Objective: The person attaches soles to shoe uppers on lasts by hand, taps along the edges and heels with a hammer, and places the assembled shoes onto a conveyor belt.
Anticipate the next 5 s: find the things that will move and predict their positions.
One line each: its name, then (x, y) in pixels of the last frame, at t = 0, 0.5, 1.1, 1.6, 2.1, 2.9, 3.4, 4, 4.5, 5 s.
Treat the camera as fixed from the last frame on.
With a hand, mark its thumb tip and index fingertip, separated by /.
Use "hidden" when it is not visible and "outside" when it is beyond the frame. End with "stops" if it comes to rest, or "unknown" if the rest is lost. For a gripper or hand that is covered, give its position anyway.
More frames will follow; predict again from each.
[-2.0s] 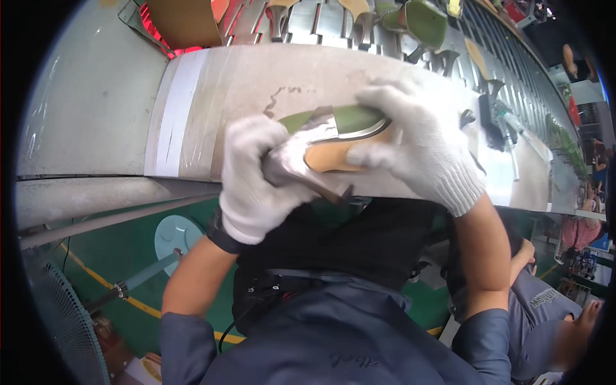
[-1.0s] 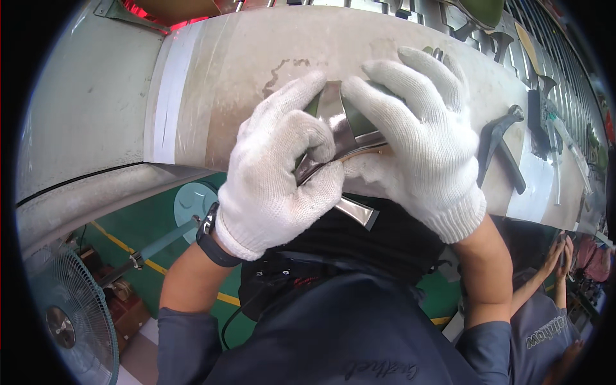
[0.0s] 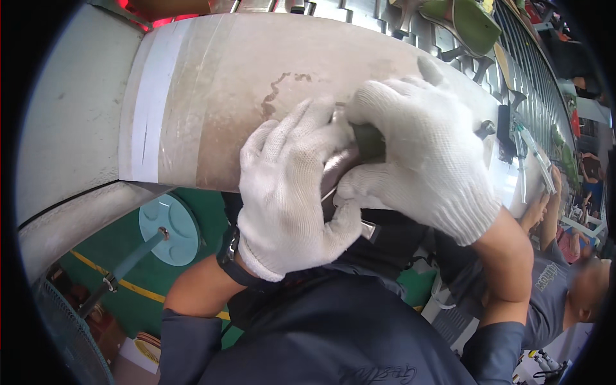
green high-heeled shoe on last: (351, 149) (365, 135) (380, 127) (389, 131) (395, 130) (395, 130) (360, 129) (366, 130) (366, 126) (363, 89)
cobbler's hammer: (486, 129) (486, 129) (475, 160) (494, 170) (507, 132) (485, 177) (455, 222) (379, 238) (492, 161) (468, 107)
left hand: (339, 190)/(342, 131) (355, 162)/(361, 88) (372, 149)/(395, 65) (377, 154)/(416, 73) (378, 161)/(416, 69) (376, 158)/(416, 73) (354, 152)/(372, 76) (359, 133)/(370, 84) (378, 143)/(380, 67) (385, 126)/(366, 34)
right hand: (365, 181)/(364, 121) (389, 153)/(412, 83) (474, 155)/(484, 133) (463, 141)/(441, 119) (453, 140)/(446, 116) (422, 180)/(439, 147) (396, 191)/(427, 167) (332, 220)/(339, 191) (435, 146)/(444, 113) (419, 77)/(413, 72)

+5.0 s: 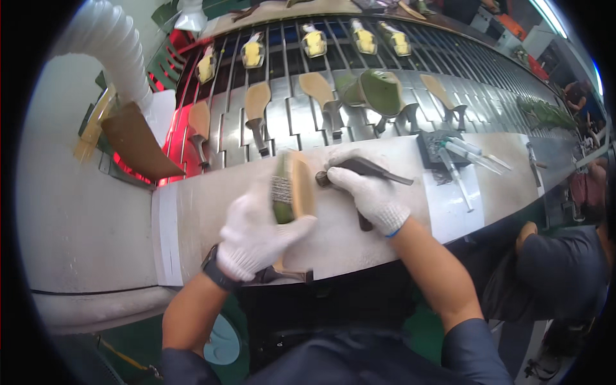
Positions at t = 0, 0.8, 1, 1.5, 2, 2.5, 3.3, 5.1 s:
green high-heeled shoe on last: (289, 202) (283, 229) (271, 248) (262, 237) (254, 240) (262, 237) (262, 238) (249, 241)
cobbler's hammer: (364, 173) (378, 278) (368, 291) (350, 280) (342, 294) (347, 293) (312, 201) (334, 252)
left hand: (311, 219)/(279, 164) (327, 255)/(304, 205) (325, 283)/(300, 234) (293, 266)/(280, 250) (290, 268)/(281, 251) (291, 265)/(283, 254) (310, 280)/(292, 268) (289, 276)/(259, 251)
right hand: (334, 169)/(331, 166) (316, 293)/(323, 238) (321, 314)/(322, 269) (331, 285)/(329, 264) (313, 300)/(299, 284) (325, 308)/(323, 275) (292, 225)/(298, 214) (307, 251)/(306, 234)

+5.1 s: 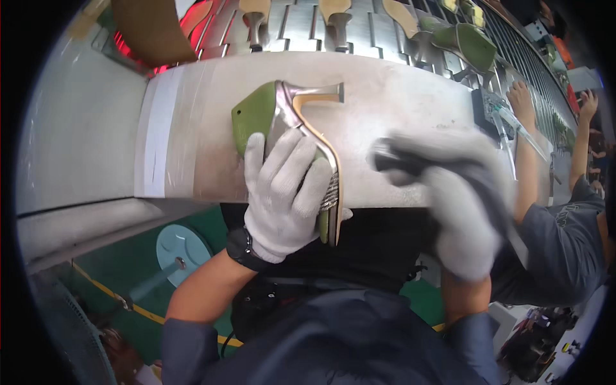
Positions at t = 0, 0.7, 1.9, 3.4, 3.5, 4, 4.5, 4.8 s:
green high-heeled shoe on last: (294, 144) (243, 111) outside stops
cobbler's hammer: (448, 183) (425, 124) stops
green shoe upper on last: (475, 14) (475, 14) hidden outside (244, 139) (181, 131) (181, 132) (187, 136)
tan sole with heel: hidden hidden hidden outside (323, 112) (375, 95) (312, 83) (309, 80)
left hand: (349, 202)/(324, 158) (131, 138)/(186, 91) (321, 182)/(310, 142) (292, 154)/(266, 101) (275, 154)/(255, 131) (163, 132)/(172, 104) (146, 142)/(178, 100) (139, 134)/(189, 93)
right hand: (427, 170)/(401, 151) (425, 173)/(393, 143) (499, 49)/(503, 52) outside/(406, 0) (317, 123)/(304, 120) (374, 82)/(353, 97) (375, 60)/(354, 63) (311, 96)/(313, 110)

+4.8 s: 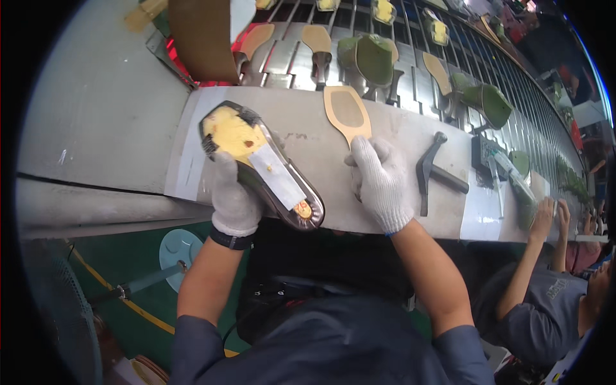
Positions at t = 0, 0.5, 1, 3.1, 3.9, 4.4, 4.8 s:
green shoe upper on last: (262, 164) (267, 158) (345, 155) (302, 179) (288, 180) (255, 206) (253, 192)
tan sole with heel: (353, 130) (386, 222) (407, 235) (358, 200) (312, 215) (227, 240) (220, 216)
left hand: (215, 152)/(255, 124) (235, 131)/(268, 109) (339, 116)/(342, 62) (271, 69)/(367, 94) (263, 127)/(314, 115) (213, 172)/(214, 157) (216, 160)/(207, 137)
right hand: (355, 145)/(353, 154) (419, 271)/(408, 245) (384, 254)/(374, 230) (372, 204)/(338, 202) (328, 244)/(315, 232) (259, 270)/(272, 260) (244, 253)/(259, 244)

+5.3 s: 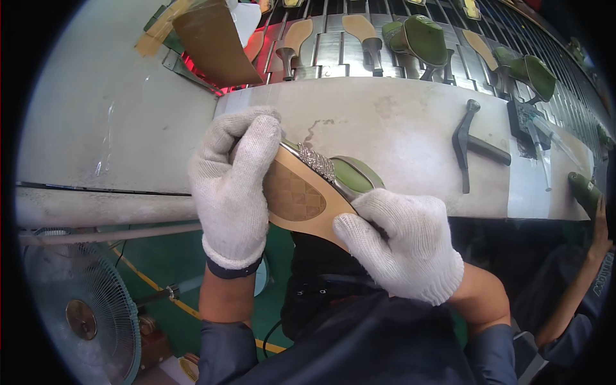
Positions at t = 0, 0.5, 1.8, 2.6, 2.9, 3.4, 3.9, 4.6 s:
green shoe upper on last: (337, 173) (374, 221) (326, 193) (350, 185) (354, 186) (360, 185) (360, 186) (341, 168)
tan sole with heel: (303, 202) (422, 200) (341, 221) (370, 179) (375, 178) (380, 179) (381, 169) (358, 195)
left hand: (268, 121)/(271, 112) (395, 67)/(415, 67) (277, 154)/(342, 147) (349, 97)/(371, 104) (341, 90)/(369, 100) (355, 94)/(369, 97) (368, 95)/(374, 99) (343, 224)/(315, 172)
right hand: (339, 220)/(361, 221) (414, 158)/(419, 67) (376, 229)/(344, 194) (369, 146)/(376, 127) (360, 148)/(379, 155) (368, 154)/(374, 140) (360, 163)/(365, 128) (388, 184)/(390, 125)

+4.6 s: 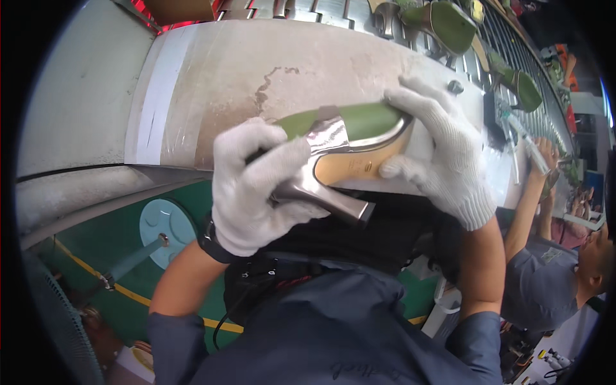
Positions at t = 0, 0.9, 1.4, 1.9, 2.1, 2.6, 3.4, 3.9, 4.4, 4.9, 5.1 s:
cobbler's hammer: (455, 91) (455, 91) (455, 91) (458, 147) (503, 138) (482, 107) (465, 54) (444, 130) (407, 172) (376, 178) (373, 183)
green shoe upper on last: (332, 130) (333, 125) (343, 115) (370, 115) (370, 118) (372, 119) (380, 111) (376, 118) (354, 116) (357, 108) (359, 108)
tan sole with heel: (351, 168) (349, 172) (350, 157) (389, 132) (390, 132) (387, 132) (397, 123) (385, 130) (356, 140) (352, 140) (357, 137)
left hand: (328, 204)/(306, 132) (317, 159)/(310, 135) (315, 154)/(314, 122) (361, 143)/(397, 63) (357, 148)/(395, 64) (354, 153)/(392, 67) (358, 151)/(397, 69) (360, 140)/(393, 68) (344, 134)/(374, 66) (338, 122)/(356, 76) (340, 123)/(356, 78)
right hand: (381, 158)/(398, 90) (346, 160)/(358, 86) (372, 137)/(378, 76) (447, 136)/(442, 112) (464, 128)/(450, 109) (436, 116)/(415, 103) (442, 59)/(426, 57) (409, 158)/(419, 122) (356, 178)/(378, 141) (349, 197)/(355, 164) (342, 203)/(341, 169)

